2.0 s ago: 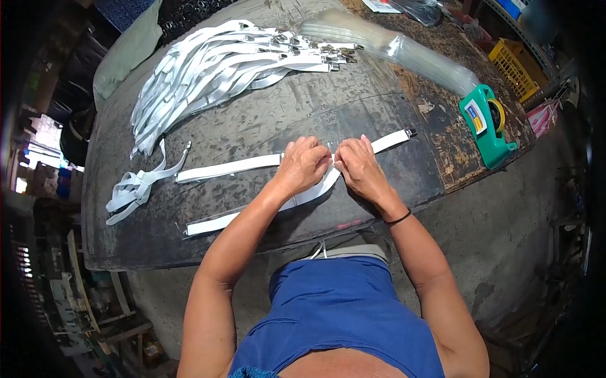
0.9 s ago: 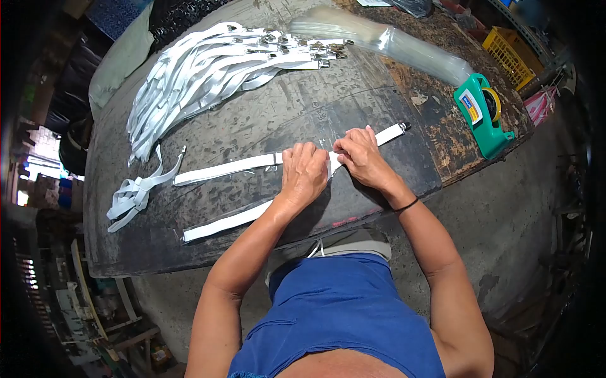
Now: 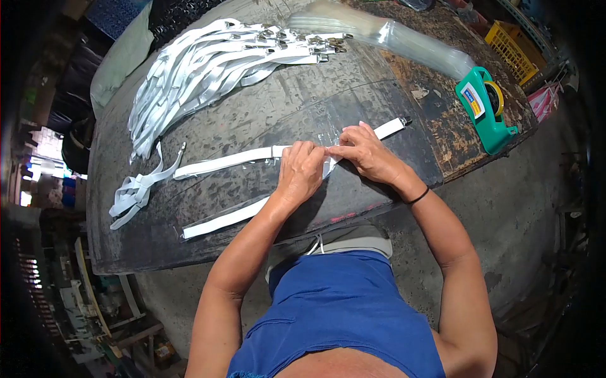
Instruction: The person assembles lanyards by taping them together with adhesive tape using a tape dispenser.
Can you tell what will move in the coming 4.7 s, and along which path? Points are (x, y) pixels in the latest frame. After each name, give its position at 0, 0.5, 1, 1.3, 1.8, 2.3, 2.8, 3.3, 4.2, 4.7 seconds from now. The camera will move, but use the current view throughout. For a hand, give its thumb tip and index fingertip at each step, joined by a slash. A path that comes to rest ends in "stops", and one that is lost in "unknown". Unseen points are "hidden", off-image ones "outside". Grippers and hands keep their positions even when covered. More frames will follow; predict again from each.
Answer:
left hand: (320, 158)/(325, 155) (320, 158)/(323, 155) (327, 153)/(317, 146) (326, 156)/(319, 147) (317, 149)/(313, 145) (325, 152)/(320, 147) (333, 155)/(331, 147) (326, 155)/(322, 153) (323, 164)/(326, 158) (315, 161)/(326, 156)
right hand: (347, 156)/(331, 150) (346, 157)/(333, 153) (347, 158)/(332, 153) (351, 163)/(336, 154) (347, 169)/(332, 158) (346, 162)/(337, 145) (345, 160)/(343, 147) (344, 159)/(346, 147) (345, 160)/(346, 149) (344, 159)/(346, 152)

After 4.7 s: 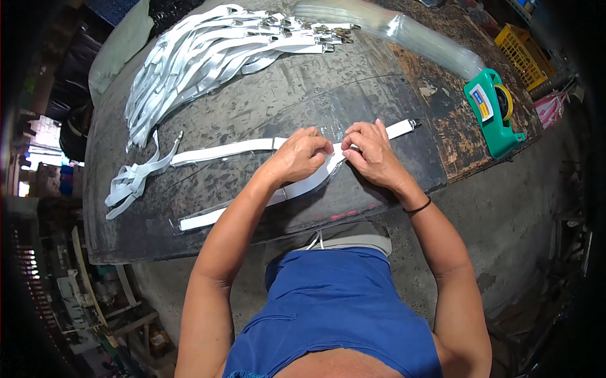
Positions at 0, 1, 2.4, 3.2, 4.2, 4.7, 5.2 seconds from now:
piece of clear tape: hidden hidden hidden hidden hidden (512, 128) (522, 142)
left hand: (317, 155)/(328, 150) (328, 156)/(329, 151) (326, 157)/(321, 149) (327, 182)/(324, 155) stops
right hand: (348, 155)/(349, 148) (338, 153)/(340, 147) (352, 167)/(338, 152) (341, 177)/(333, 151) (530, 122)/(529, 120) (512, 124)/(512, 132) (521, 141)/(525, 133)

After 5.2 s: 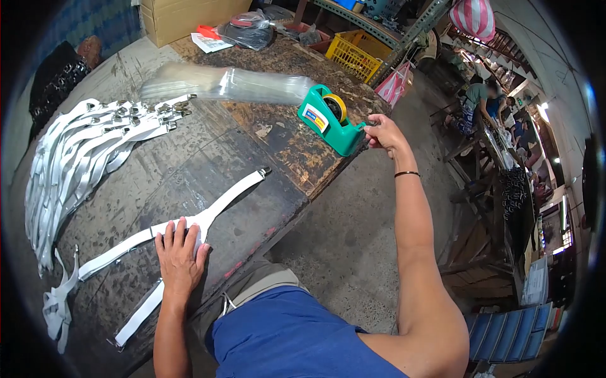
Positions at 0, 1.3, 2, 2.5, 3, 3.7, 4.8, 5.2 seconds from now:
piece of clear tape: (366, 129) (272, 271) (280, 271) (208, 221) (191, 219) (191, 220) (197, 213) hidden
right hand: (364, 128)/(367, 119) (274, 278)/(276, 270) (280, 269)/(282, 271) (211, 222)/(214, 214) (199, 221)/(199, 213) (200, 222)/(197, 216) (199, 215)/(200, 198) (199, 215)/(201, 199)

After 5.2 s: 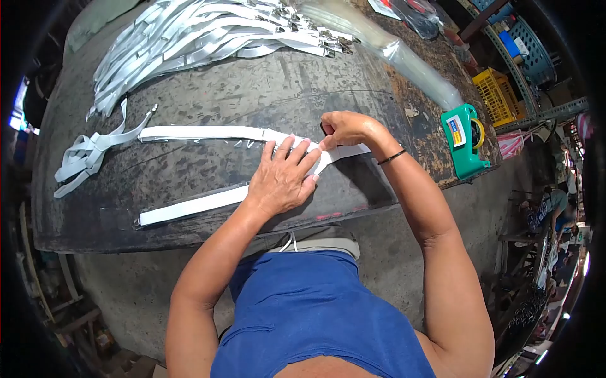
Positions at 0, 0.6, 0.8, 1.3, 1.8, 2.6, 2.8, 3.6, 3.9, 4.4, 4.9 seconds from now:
white Y-shaped strap with metal clips in clear sleeve: (325, 156) (321, 160) (322, 154) (322, 154) (316, 156) (317, 154) (318, 156) (310, 160) (312, 160) (318, 163) (329, 161)
left hand: (313, 176)/(316, 153) (311, 178)/(312, 154) (309, 177)/(310, 154) (281, 154)/(289, 131) (149, 150)/(146, 132) (157, 234)/(147, 213) (159, 233)/(148, 218) (141, 200)/(138, 178) (274, 184)/(273, 175) (303, 163)/(303, 159) (313, 163)/(310, 162)
right hand: (323, 147)/(332, 134) (323, 148)/(336, 133) (319, 147)/(333, 139) (333, 136)/(342, 132) (324, 151)/(333, 141) (326, 154)/(329, 142) (327, 161)/(329, 148) (334, 172)/(332, 157) (331, 165)/(329, 152) (333, 168)/(336, 156) (332, 167)/(336, 156)

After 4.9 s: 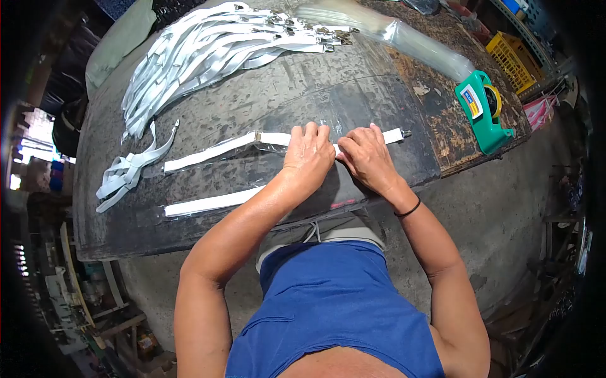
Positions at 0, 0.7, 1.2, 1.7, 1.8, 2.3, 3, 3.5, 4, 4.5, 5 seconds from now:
white Y-shaped strap with metal clips in clear sleeve: (336, 150) (333, 151) (330, 152) (321, 155) (320, 156) (316, 162) (321, 159) (323, 157) (323, 155) stops
left hand: (321, 154)/(318, 153) (318, 152)/(315, 153) (317, 148)/(315, 146) (308, 150)/(312, 150) (306, 150)/(312, 149) (309, 154)/(313, 152) (315, 155)/(313, 153) (316, 154)/(316, 149) (319, 152)/(316, 146) (316, 150)/(313, 143) (312, 174)/(314, 156)
right hand: (341, 155)/(343, 145) (341, 156)/(344, 145) (341, 156)/(343, 145) (337, 155)/(336, 151) (332, 156)/(332, 152) (323, 158)/(327, 154) (337, 156)/(324, 145) (340, 159)/(326, 150) (341, 160)/(329, 150) (338, 168)/(324, 155) (340, 167)/(326, 154)

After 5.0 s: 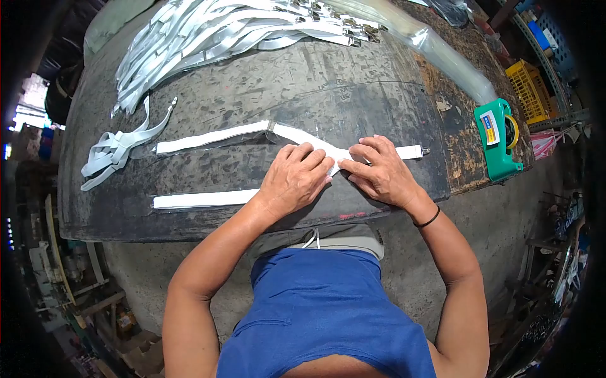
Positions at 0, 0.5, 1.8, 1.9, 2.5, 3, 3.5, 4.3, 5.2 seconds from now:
piece of clear tape: hidden hidden hidden (519, 162) (517, 172) (504, 190) (364, 231) (370, 238) (333, 151)
right hand: (355, 176)/(344, 162) (349, 183)/(343, 161) (521, 152)/(519, 154) (522, 156)/(521, 157) (523, 171)/(520, 168) (501, 194)/(506, 183) (363, 238)/(365, 232) (372, 236)/(373, 240) (340, 156)/(344, 152)

